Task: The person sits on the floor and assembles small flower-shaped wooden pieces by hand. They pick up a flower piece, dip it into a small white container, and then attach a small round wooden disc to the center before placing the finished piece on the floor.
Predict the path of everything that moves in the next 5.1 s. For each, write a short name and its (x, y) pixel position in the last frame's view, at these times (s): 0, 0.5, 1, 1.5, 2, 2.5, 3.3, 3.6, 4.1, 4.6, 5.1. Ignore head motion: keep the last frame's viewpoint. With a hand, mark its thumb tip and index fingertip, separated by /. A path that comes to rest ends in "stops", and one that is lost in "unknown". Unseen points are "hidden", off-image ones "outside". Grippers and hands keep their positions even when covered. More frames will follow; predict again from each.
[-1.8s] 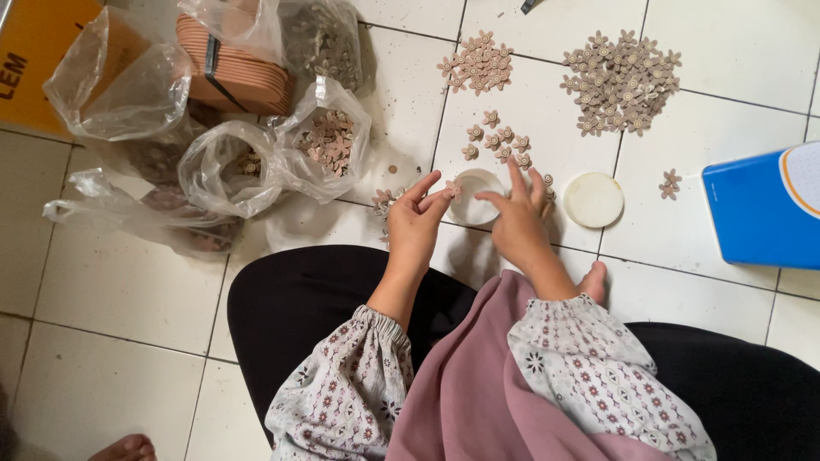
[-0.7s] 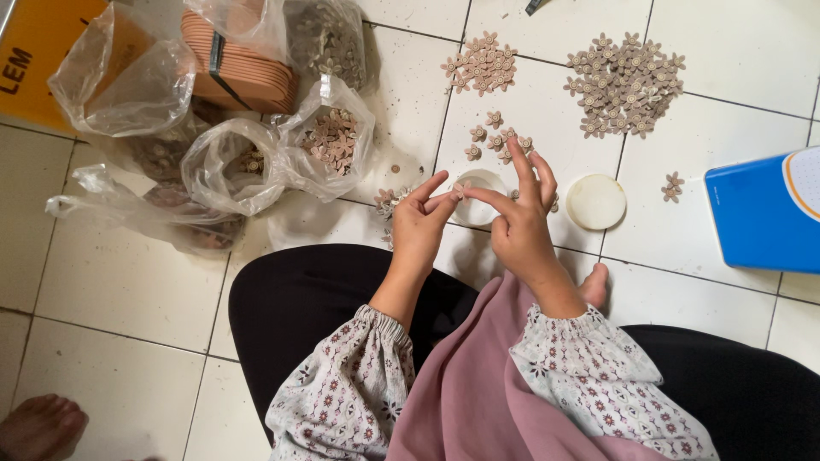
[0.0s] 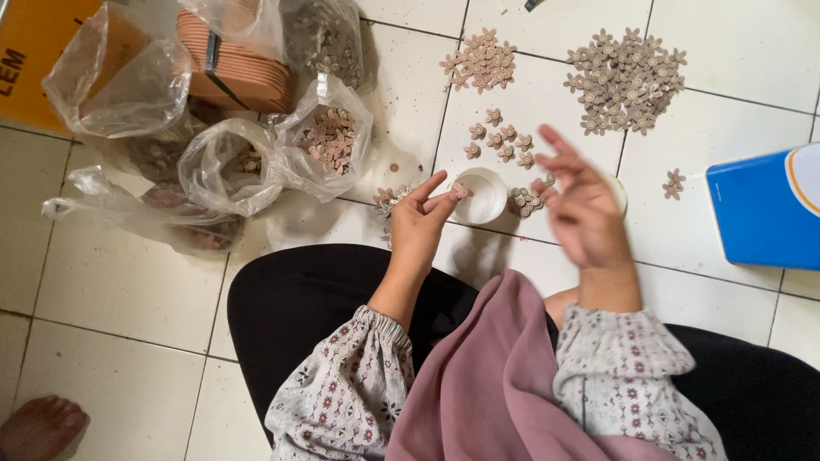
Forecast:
pink wooden flower piece: (461, 192) (466, 201) (468, 199) (471, 198) (472, 200) (469, 201) (468, 203) (462, 196) (461, 197) (471, 204) (482, 153)
small round wooden disc: hidden hidden (555, 166) (477, 194) (473, 195) (464, 193) (463, 197) (457, 191) (456, 192) (470, 203) (463, 163)
left hand: (456, 194)/(444, 172) (455, 205)/(445, 178) (458, 203)/(446, 178) (462, 203)/(450, 177) (465, 205)/(452, 178) (465, 204)/(447, 174) (467, 204)/(444, 171) (456, 197)/(436, 168) (461, 201)/(435, 166) (465, 205)/(459, 196) (441, 185)/(424, 165)
right hand: (556, 211)/(553, 175) (544, 179)/(547, 163) (552, 167)/(566, 139) (483, 197)/(501, 153) (482, 199)/(500, 158) (519, 180)/(528, 144) (515, 183)/(520, 147) (516, 182)/(519, 148) (504, 186)/(505, 153) (474, 203)/(478, 172) (481, 155)/(494, 127)

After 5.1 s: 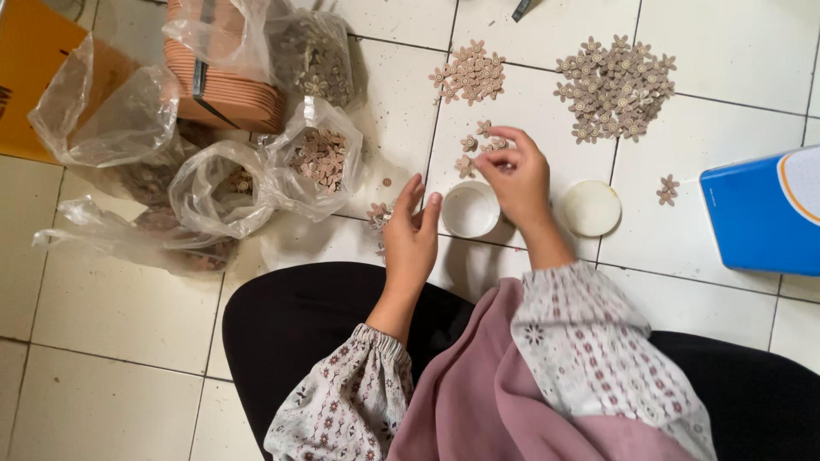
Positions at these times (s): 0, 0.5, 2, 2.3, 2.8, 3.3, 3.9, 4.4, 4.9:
pink wooden flower piece: (475, 163) (448, 137) stops
pink wooden flower piece: hidden hidden (387, 217) (431, 198) (421, 193) (426, 189) (446, 195) (459, 201) (458, 206)
small round wooden disc: (456, 175) (448, 136) stops
left hand: (435, 195)/(418, 175) (387, 176)/(385, 171) (392, 224)/(386, 204) (439, 203)/(441, 190) (423, 194)/(423, 193) (425, 193)/(422, 187) (437, 199)/(437, 183) (450, 204)/(449, 186) (452, 206)/(450, 188)
right hand: (475, 163)/(487, 134) (505, 152)/(511, 118) (494, 218)/(472, 196) (496, 224)/(462, 204) (493, 225)/(460, 207) (522, 211)/(481, 192) (526, 218)/(495, 187) (516, 225)/(481, 196) (499, 230)/(463, 203)

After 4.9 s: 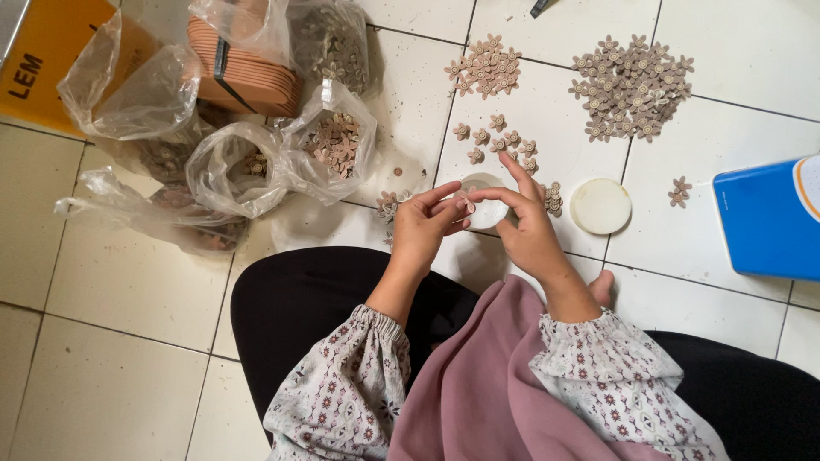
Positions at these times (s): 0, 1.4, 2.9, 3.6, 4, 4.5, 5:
small round wooden disc: hidden hidden hidden (529, 197) (495, 201) (478, 203) (475, 209)
right hand: (507, 228)/(472, 198) (508, 218)/(464, 199) (538, 189)/(538, 171) (526, 198)/(531, 171) (504, 202)/(514, 166) (484, 207)/(497, 164) (508, 193)/(523, 150)

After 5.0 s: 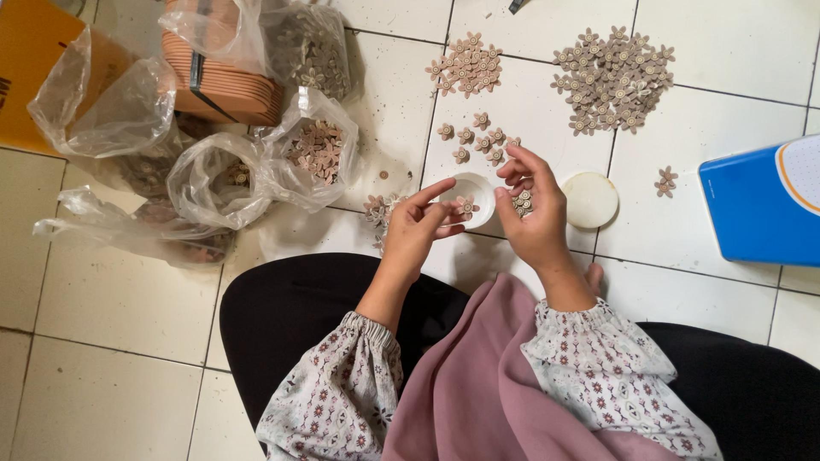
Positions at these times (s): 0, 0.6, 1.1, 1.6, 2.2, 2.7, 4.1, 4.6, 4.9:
pink wooden flower piece: (466, 207) (458, 203) (453, 199) (446, 197) (457, 206) (440, 157) stops
small round wooden disc: (466, 207) (458, 198) (454, 194) (447, 197) (457, 205) (440, 156) stops
left hand: (448, 201)/(452, 179) (449, 206)/(433, 175) (446, 199)/(429, 172) (424, 189)/(420, 163) (451, 204)/(428, 169) (382, 180)/(393, 182) (387, 171)/(383, 199) (398, 188)/(399, 188) (398, 185)/(400, 188)
right hand: (497, 190)/(509, 147) (509, 192)/(504, 152) (505, 190)/(499, 158) (486, 201)/(476, 171) (464, 205)/(470, 172) (475, 146)/(484, 117) (511, 202)/(512, 179) (503, 205)/(503, 180) (501, 205)/(501, 179)

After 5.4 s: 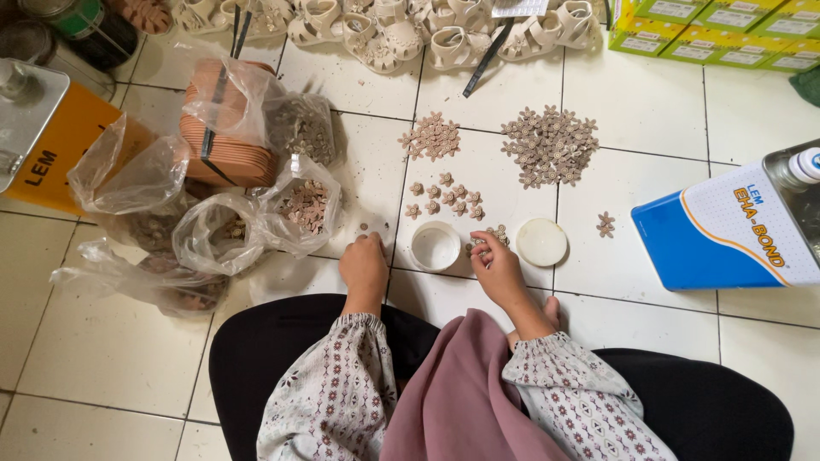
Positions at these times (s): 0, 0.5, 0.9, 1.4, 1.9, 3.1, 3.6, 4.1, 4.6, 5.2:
pink wooden flower piece: hidden hidden (372, 245) (379, 253) (397, 247) (401, 268) (430, 248) (441, 248) stops
left hand: (376, 243)/(378, 246) (382, 249)/(378, 249) (375, 242)/(366, 239) (376, 251)/(371, 253) (396, 238)/(394, 235) (393, 269)/(391, 249) (421, 252)/(418, 238) (431, 251)/(422, 232) stops
right hand: (472, 255)/(469, 231) (469, 253)/(467, 229) (483, 252)/(479, 230) (483, 257)/(467, 234) (472, 268)/(441, 252) (484, 258)/(447, 235) (494, 259)/(466, 229) (484, 272)/(448, 243) (478, 270)/(444, 247) (481, 270)/(441, 247)

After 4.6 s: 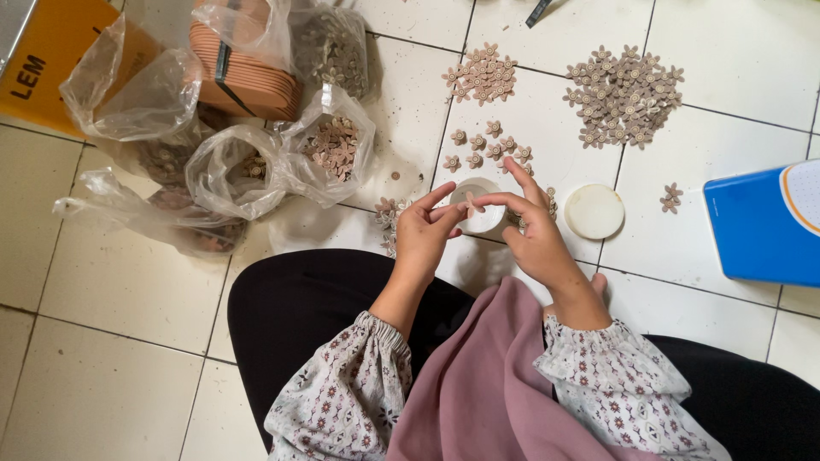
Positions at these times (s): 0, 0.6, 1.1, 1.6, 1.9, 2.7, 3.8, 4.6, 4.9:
right hand: (510, 232)/(477, 203) (513, 232)/(474, 203) (516, 228)/(478, 201) (513, 223)/(469, 203) (513, 223)/(469, 204) (510, 231)/(476, 208) (512, 202)/(512, 171) (488, 201)/(505, 174) (480, 208)/(490, 183)

